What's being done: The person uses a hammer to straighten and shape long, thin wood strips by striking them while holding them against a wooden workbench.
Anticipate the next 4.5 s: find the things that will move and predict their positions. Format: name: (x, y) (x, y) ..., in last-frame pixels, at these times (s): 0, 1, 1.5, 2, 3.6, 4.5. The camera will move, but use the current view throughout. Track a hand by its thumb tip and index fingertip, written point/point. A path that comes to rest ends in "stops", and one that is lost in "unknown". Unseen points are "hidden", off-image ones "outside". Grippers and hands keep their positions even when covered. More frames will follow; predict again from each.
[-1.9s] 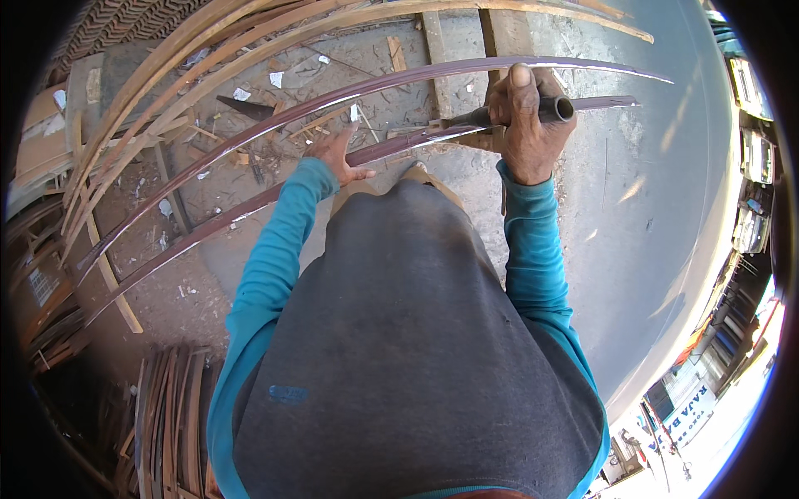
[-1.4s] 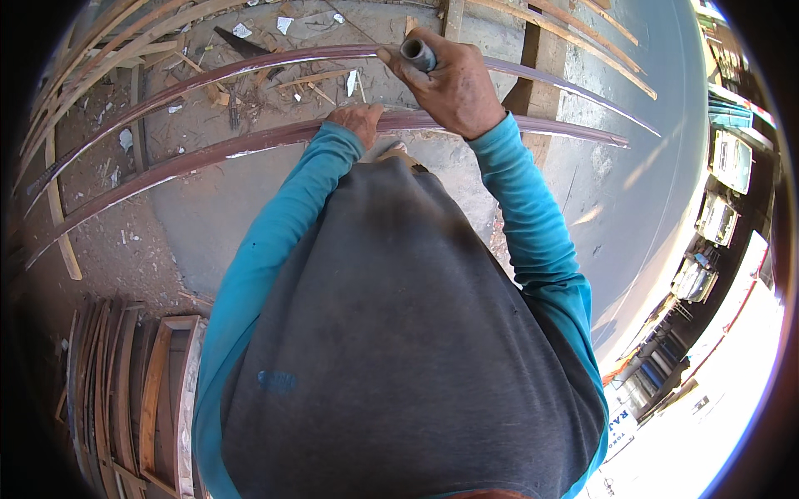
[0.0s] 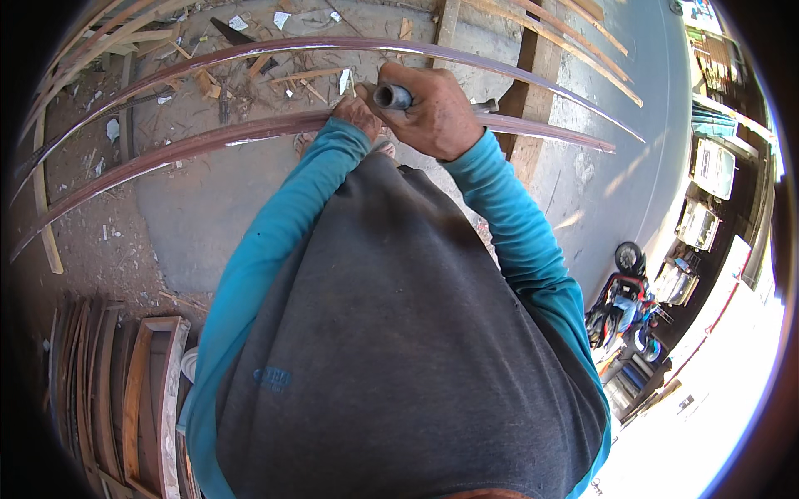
claw hammer: (431, 102) (493, 122) (535, 117) (475, 49) (506, 113) (556, 116)
right hand: (378, 99)/(398, 94) (494, 121)/(499, 133) (618, 70)/(590, 82) (429, 19)/(458, 49) (603, 93)/(561, 101) (636, 97)/(616, 102)

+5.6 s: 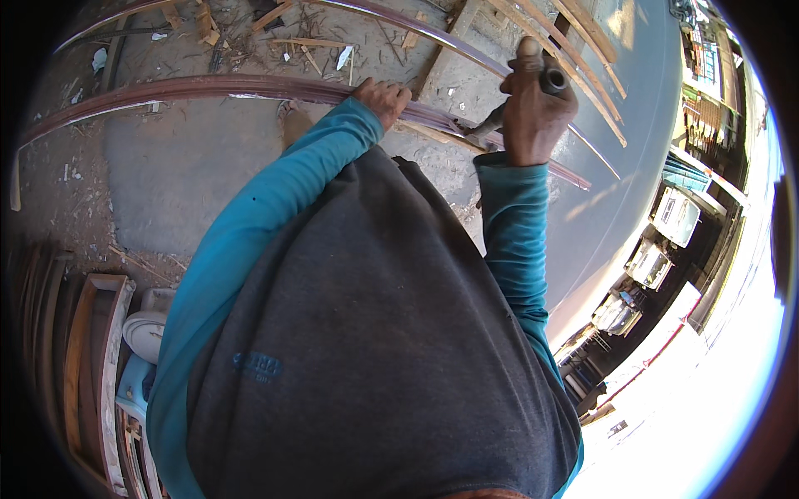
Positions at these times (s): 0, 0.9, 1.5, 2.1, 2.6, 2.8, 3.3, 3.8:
claw hammer: (504, 112) (580, 202) (571, 219) (587, 204) (599, 204) (579, 172) (618, 212) (598, 184)
maroon painted wood strip: (318, 92) (465, 120) (537, 154) (505, 148) (491, 144) (491, 145) (437, 111) (426, 108)
left hand: (395, 102)/(399, 97) (350, 102)/(358, 93) (423, 129)/(424, 101) (395, 117)/(393, 99) (386, 119)/(383, 102) (389, 120)/(382, 101) (332, 101)/(324, 84) (326, 99)/(324, 80)
right hand: (527, 49)/(519, 76) (632, 231)/(607, 227) (594, 221)/(585, 217) (628, 227)/(619, 224) (615, 197)/(604, 198) (574, 143)/(574, 154) (657, 241)/(651, 234) (610, 169)/(600, 178)

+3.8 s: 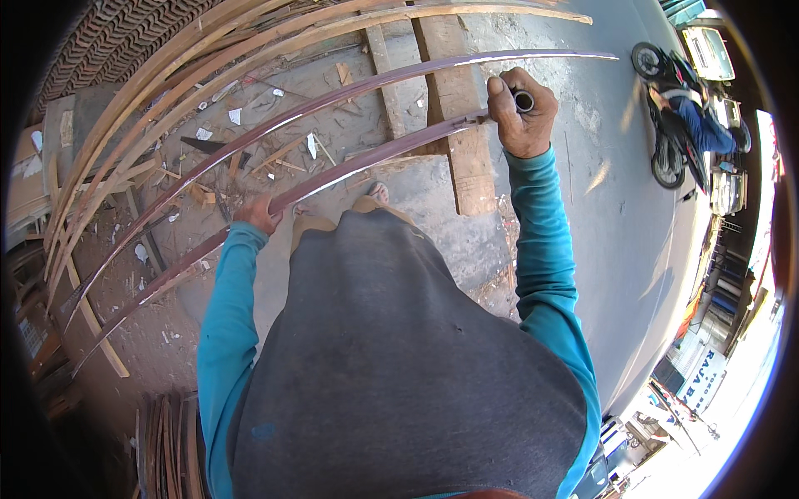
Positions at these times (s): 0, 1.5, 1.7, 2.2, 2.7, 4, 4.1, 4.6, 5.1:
claw hammer: (502, 110) (497, 153) (475, 144) (423, 143) (494, 199) (515, 154) (508, 153) (493, 156) (493, 158)
maroon painted wood strip: (293, 196) (252, 218) (275, 214) (285, 201) (285, 201) (285, 201) (285, 201) (289, 209) (296, 147)
left hand: (279, 213)/(269, 201) (384, 180)/(383, 164) (378, 178)/(371, 155) (276, 157)/(275, 151) (146, 240)/(128, 249) (245, 257)/(245, 255) (234, 261)/(235, 261) (233, 208)/(237, 209) (233, 175)/(238, 177)
right hand: (494, 80)/(501, 99) (608, 139)/(592, 149) (596, 130)/(574, 138) (552, 138)/(518, 148) (572, 209)/(552, 213) (565, 104)/(551, 117) (564, 102)/(550, 114) (547, 107)/(535, 121) (529, 112)/(523, 126)

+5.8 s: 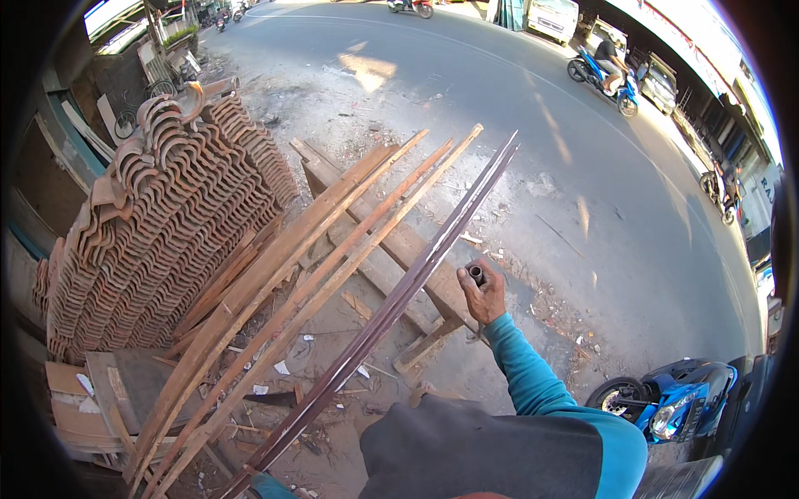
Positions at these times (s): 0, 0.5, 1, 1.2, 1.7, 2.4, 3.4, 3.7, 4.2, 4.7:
claw hammer: (476, 277) (479, 311) (414, 361) (437, 365) (420, 372) (425, 385) (445, 420) (443, 436) (469, 436) (521, 426)
maroon painted wood strip: (350, 366) (297, 440) (325, 353) stops
pale unpainted wood strip: (293, 327) (293, 327) (220, 409) (221, 411) (267, 394) (321, 397) (377, 387) (387, 384) (363, 413) (363, 413)
left hand: (243, 425)/(251, 421) (253, 451)/(269, 466) (214, 420)/(225, 423) (208, 420)/(212, 420) (198, 444)/(205, 447) outside/(192, 496) (234, 464)/(233, 469) (238, 470)/(232, 476) (419, 446)/(408, 424) (445, 410)/(440, 386)
right hand: (466, 270)/(473, 274) (455, 280)/(468, 287) (400, 361)/(412, 370) (427, 371)/(439, 380) (414, 379)/(422, 389) (417, 391)/(429, 395) (437, 425)/(443, 423) (436, 440)/(443, 439) (457, 440)/(458, 432) (513, 424)/(513, 421)

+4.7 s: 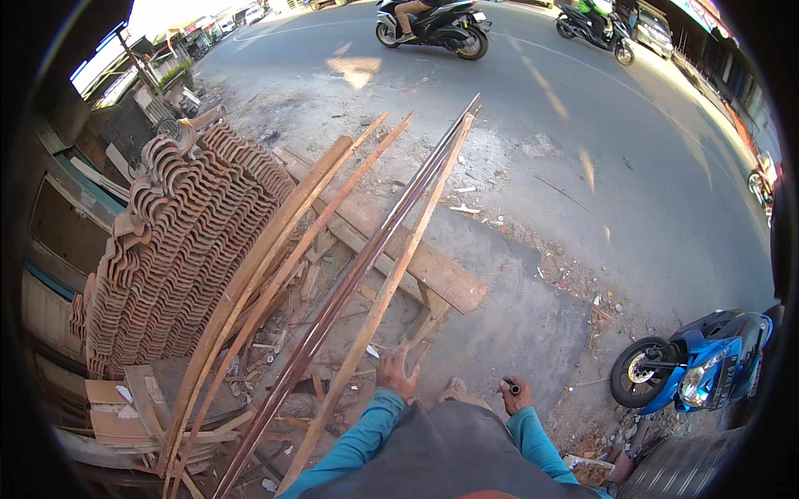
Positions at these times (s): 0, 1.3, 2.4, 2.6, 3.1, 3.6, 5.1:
claw hammer: (513, 388) (460, 327) (496, 247) (500, 261) (497, 263) (497, 265) (513, 276)
pale unpainted wood strip: (363, 339) (384, 332) (410, 343) stops
left hand: (419, 372)/(408, 347) (390, 329)/(373, 308) (410, 359)/(400, 345) (409, 357)/(400, 342) (412, 356)/(401, 343) (401, 351)/(399, 341) (399, 351)/(397, 343)
right hand: (503, 385)/(505, 383) (467, 335)/(476, 331) (496, 276)/(510, 279) (497, 282)/(507, 278) (502, 286)/(514, 287) (497, 287)/(504, 292) (503, 282)/(509, 295)

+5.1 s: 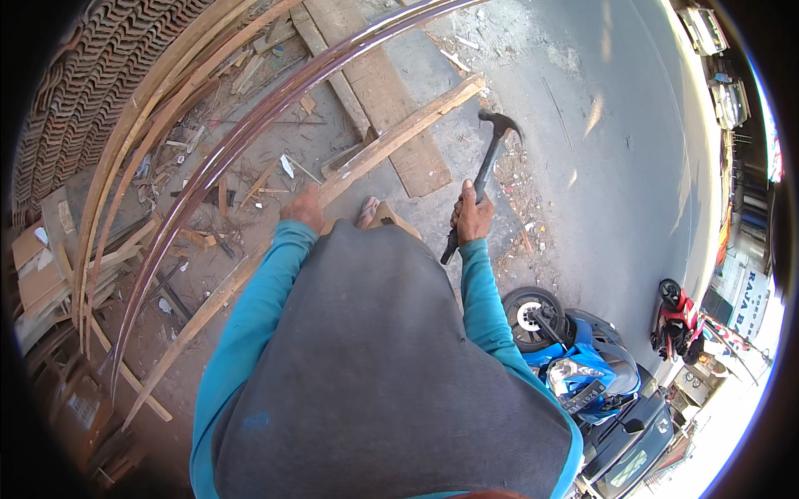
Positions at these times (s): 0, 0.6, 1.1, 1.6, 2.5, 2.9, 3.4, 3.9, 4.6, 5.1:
claw hammer: (481, 181) (493, 174) (523, 172) (528, 166) (486, 183) (446, 170) (427, 193) (454, 236) (430, 197) (464, 194)
pale unpainted wood strip: (322, 196) (321, 197) (324, 202) (327, 204) (305, 220) (273, 232) (271, 235) (272, 235) (263, 235) (267, 257)
left hand: (313, 205)/(313, 195) (315, 207)/(313, 195) (325, 213)/(320, 195) (324, 215)/(321, 194) (307, 233)/(311, 223) (265, 247)/(260, 233) (268, 245)/(262, 228) (269, 247)/(262, 227) (267, 243)/(259, 229) (398, 175)/(387, 135)
right hand: (467, 181)/(465, 199) (459, 187)/(458, 194) (486, 189)/(481, 191) (485, 178)/(484, 174) (475, 198)/(470, 214) (441, 202)/(450, 212) (412, 222)/(421, 228) (417, 231)/(424, 228) (413, 220)/(420, 227) (453, 212)/(450, 227)

